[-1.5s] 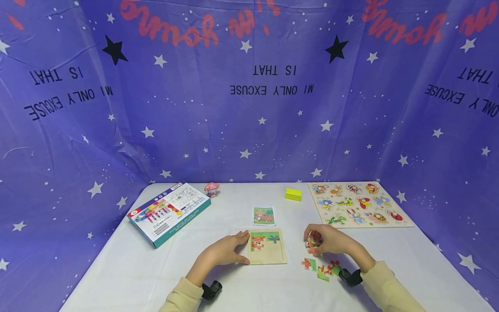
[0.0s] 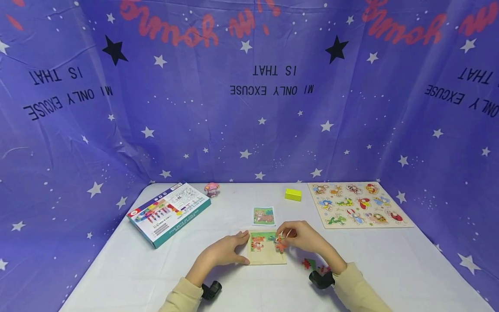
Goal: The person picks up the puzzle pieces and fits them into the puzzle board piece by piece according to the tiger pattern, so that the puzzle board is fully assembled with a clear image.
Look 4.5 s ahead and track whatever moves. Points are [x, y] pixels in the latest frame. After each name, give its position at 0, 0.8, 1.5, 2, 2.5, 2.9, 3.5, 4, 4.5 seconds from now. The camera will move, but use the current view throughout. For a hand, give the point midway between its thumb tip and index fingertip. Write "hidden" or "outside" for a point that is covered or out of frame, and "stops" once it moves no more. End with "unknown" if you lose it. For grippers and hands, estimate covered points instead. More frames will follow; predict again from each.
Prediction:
orange tiger torso puzzle piece: [281, 245] [266, 246] stops
right hand: [278, 241] [262, 241] [262, 242] [262, 242] [264, 248] [264, 248] [274, 248] [295, 245] [312, 248]

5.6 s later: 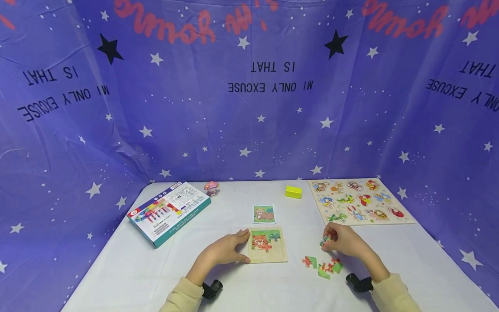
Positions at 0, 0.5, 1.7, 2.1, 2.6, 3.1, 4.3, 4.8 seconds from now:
orange and teal tiger puzzle piece: [325, 243] [323, 242] [293, 241] [281, 243] [275, 242] stops
right hand: [323, 244] [323, 242] [292, 240] [283, 241] [275, 242] [274, 242] [272, 246] [273, 247]

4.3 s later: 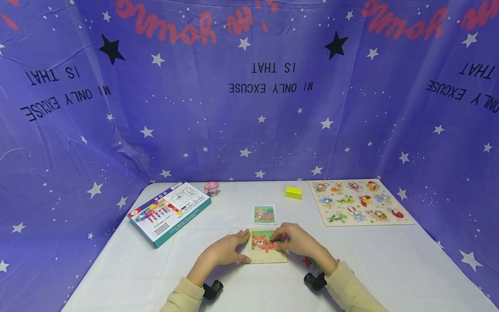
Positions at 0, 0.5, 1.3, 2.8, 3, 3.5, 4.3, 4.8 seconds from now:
right hand: [272, 246] [273, 247] [273, 246] [314, 264] [319, 268] [322, 273] stops

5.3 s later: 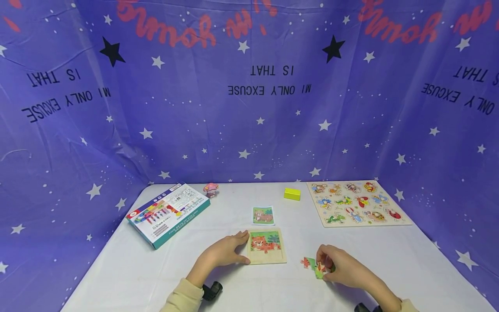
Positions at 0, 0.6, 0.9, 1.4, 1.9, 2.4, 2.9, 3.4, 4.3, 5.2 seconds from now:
green corner puzzle piece: [320, 270] [318, 268] [308, 263] [290, 260] [274, 258] [259, 255] stops
right hand: [319, 273] [315, 270] [305, 264] [287, 260] [269, 257] [257, 253] stops

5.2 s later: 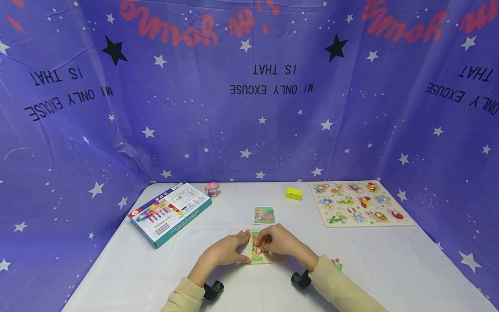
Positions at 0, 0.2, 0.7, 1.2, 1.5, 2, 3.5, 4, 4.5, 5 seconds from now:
right hand: [259, 250] [258, 252] [257, 254] [258, 253] [266, 251] [285, 255] [333, 272] stops

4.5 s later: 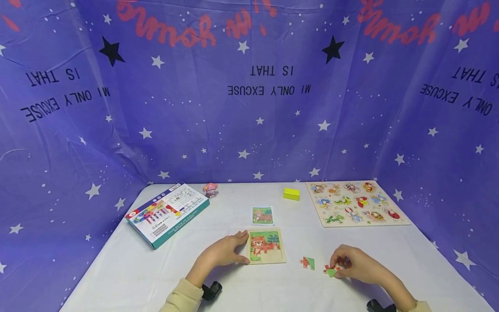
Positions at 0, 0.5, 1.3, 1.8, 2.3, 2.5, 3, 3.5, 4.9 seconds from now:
green puzzle piece with orange tiger paws: [331, 271] [331, 270] [326, 265] [309, 259] [289, 255] [281, 253] [272, 253] [266, 254] [265, 256]
right hand: [332, 272] [332, 271] [327, 265] [309, 259] [288, 255] [281, 253] [271, 252] [264, 253] [264, 255]

